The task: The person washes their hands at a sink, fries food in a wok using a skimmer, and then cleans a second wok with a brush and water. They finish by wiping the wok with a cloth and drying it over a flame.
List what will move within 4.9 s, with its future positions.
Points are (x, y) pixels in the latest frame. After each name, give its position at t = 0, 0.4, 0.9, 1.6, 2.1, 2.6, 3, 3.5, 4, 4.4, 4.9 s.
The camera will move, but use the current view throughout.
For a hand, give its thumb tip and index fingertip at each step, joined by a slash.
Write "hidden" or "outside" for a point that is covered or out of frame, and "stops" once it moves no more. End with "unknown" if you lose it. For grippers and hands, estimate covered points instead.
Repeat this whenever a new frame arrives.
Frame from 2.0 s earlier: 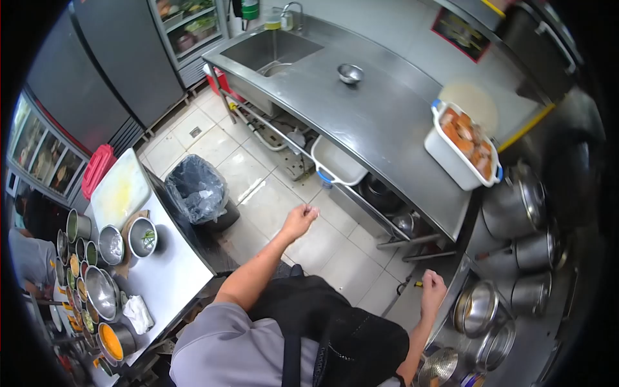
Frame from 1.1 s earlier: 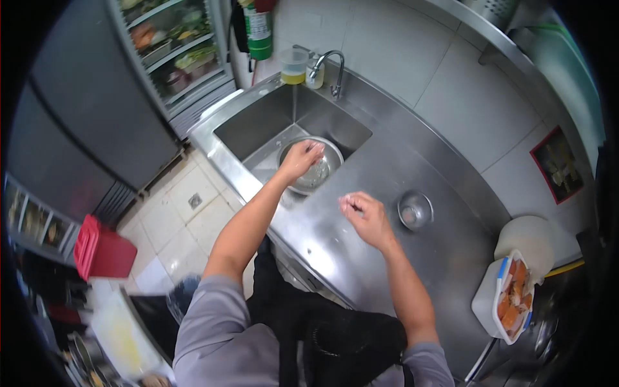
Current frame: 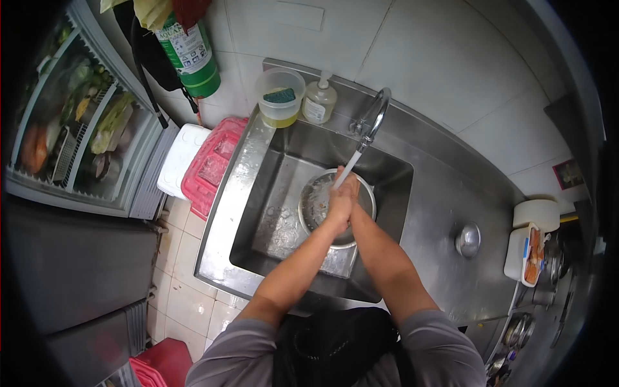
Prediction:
left hand: (345, 177)/(344, 177) (326, 174)/(329, 178) (329, 146)/(332, 144) (392, 205)/(385, 206) (461, 380)/(457, 379) (479, 373)/(474, 376) (477, 374)/(475, 373) (477, 364)/(475, 363) (476, 371)/(474, 369) (484, 375)/(482, 375) (485, 377)/(483, 376)
right hand: (336, 169)/(334, 173) (337, 188)/(331, 178) (338, 148)/(337, 156) (440, 277)/(437, 275) (468, 361)/(471, 359) (479, 382)/(478, 379) (488, 384)/outside outside stops

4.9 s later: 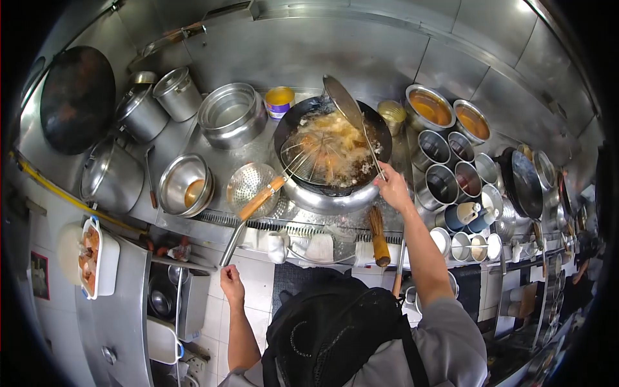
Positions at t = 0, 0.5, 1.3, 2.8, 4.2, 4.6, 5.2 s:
fine mesh skimmer with metal handle: (351, 111) (374, 121) (342, 109) (345, 120) (340, 118) (372, 126) (350, 113)
left hand: (233, 264)/(235, 265) (247, 230)/(239, 221) (267, 222)/(261, 208) (266, 221)/(260, 207) stops
right hand: (381, 178)/(379, 162) (391, 183)/(391, 169) (371, 180)/(370, 163) (379, 184)/(377, 167) (375, 183)/(375, 166) (395, 193)/(393, 176) (372, 178)/(371, 165)

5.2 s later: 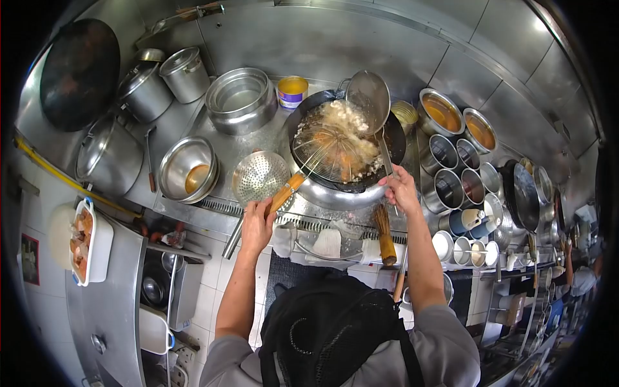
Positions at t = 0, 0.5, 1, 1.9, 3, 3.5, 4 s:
fine mesh skimmer with metal handle: (370, 110) (353, 114) (364, 105) (375, 119) (387, 137) (379, 153) (391, 155)
wire spider strainer with wooden handle: (309, 166) (307, 168) (308, 167) (304, 166) (284, 145) (287, 146) (303, 159)
left hand: (274, 212)/(269, 197) (273, 212)/(269, 197) (275, 213)/(270, 198) (268, 206)/(265, 192) (242, 172)/(243, 158) (241, 171)/(242, 156) (261, 198)/(260, 184)
right hand: (389, 177)/(387, 164) (387, 186)/(385, 170) (380, 172)/(382, 156) (403, 214)/(403, 195) (412, 219)/(415, 202) (415, 222)/(418, 208) (429, 224)/(423, 212)

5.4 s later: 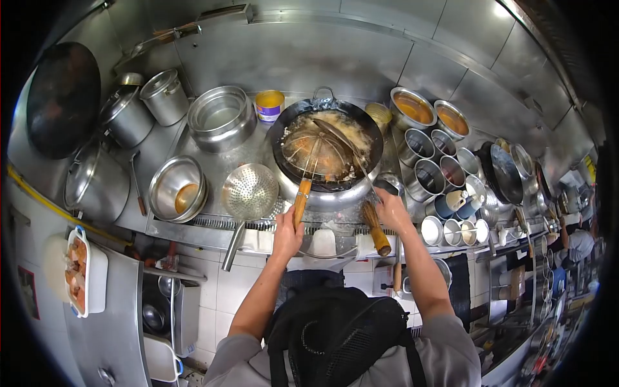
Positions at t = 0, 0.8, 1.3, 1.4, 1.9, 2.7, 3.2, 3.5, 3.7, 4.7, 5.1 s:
fine mesh skimmer with metal handle: (341, 141) (340, 136) (350, 163) (336, 169) (386, 152) (363, 145) (338, 145) (321, 158) (320, 159) (353, 157) (353, 157)
wire spider strainer with wooden handle: (310, 169) (303, 168) (289, 148) (289, 147) (297, 156) (295, 162) (303, 171) (299, 172) (298, 176) stops
left hand: (300, 222)/(291, 203) (290, 212)/(279, 202) (276, 181)/(272, 179) (275, 180)/(270, 177) (277, 196)/(270, 187) (274, 202)/(266, 191) (285, 214)/(274, 197) (278, 212)/(264, 194) (259, 217)/(245, 201) (363, 270)/(361, 253) (362, 279)/(360, 267)
right hand: (380, 204)/(376, 188) (349, 221)/(354, 201) (418, 255)/(415, 233) (404, 251)/(398, 229) (429, 265)/(431, 242) (372, 218)/(377, 201) (350, 224)/(354, 206) (299, 229)/(314, 207) (287, 230)/(307, 208) (436, 339)/(438, 336) (461, 345)/(461, 343)

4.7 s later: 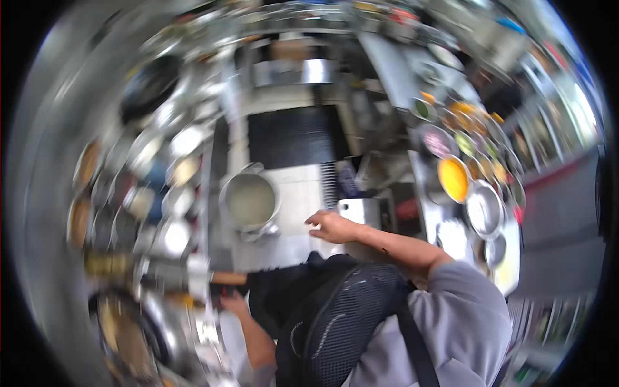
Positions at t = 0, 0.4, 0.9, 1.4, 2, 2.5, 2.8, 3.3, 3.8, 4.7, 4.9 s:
long steel ladle with wooden grip: hidden (230, 27) (230, 27) (230, 27) (230, 27) (230, 27) (230, 27) (216, 32) (204, 32) (181, 14) (181, 10)
left hand: (237, 288)/(219, 291) (249, 284)/(235, 289) (288, 233)/(288, 236) (232, 108)/(229, 114) (267, 38)/(268, 42) (289, 20)/(288, 24) (288, 16)/(286, 19) (230, 34)/(227, 34) (196, 45)/(194, 46) (163, 58)/(161, 59) (159, 64)/(157, 67)
right hand: (311, 230)/(308, 221) (335, 165)/(333, 161) (275, 81)/(277, 87) (232, 75)/(230, 77) (307, 58)/(307, 61) (323, 32)/(329, 38) (315, 30)/(317, 33) (246, 32)/(236, 27) (223, 33)/(221, 32) (186, 11)/(186, 13) (190, 2)/(189, 7)

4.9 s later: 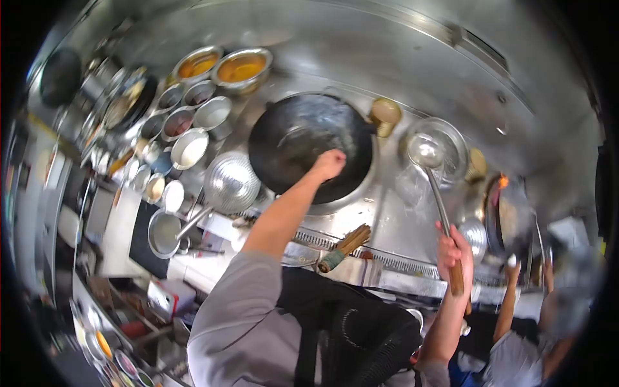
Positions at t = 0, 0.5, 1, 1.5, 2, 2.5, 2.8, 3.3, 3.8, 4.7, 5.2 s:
long steel ladle with wooden grip: (438, 201) (421, 171) (443, 182) (427, 193) (347, 182) (261, 175) (253, 174) (257, 171) (264, 167) (267, 182) (276, 179)
bamboo wok brush with green band: (344, 249) (344, 249) (344, 249) (344, 249) (344, 249) (347, 246) (366, 242) (311, 147) (307, 165) (312, 152) (311, 165)
left hand: (342, 158)/(342, 155) (322, 150)/(317, 152) (307, 155)/(310, 147) (345, 155)/(345, 151) (309, 188)/(317, 170) (234, 196)/(229, 182) (206, 205)/(211, 188) (217, 201)/(218, 185) (220, 192)/(224, 177) (229, 212)/(230, 206) (242, 210)/(242, 204)
right hand: (455, 224)/(440, 221) (417, 218)/(424, 206) (444, 189)/(440, 193) (448, 215)/(436, 214) (347, 207)/(349, 204) (327, 244)/(347, 232) (362, 239)/(361, 234) (319, 164)/(324, 147) (313, 178)/(322, 165) (323, 166)/(323, 147) (310, 173)/(313, 166)

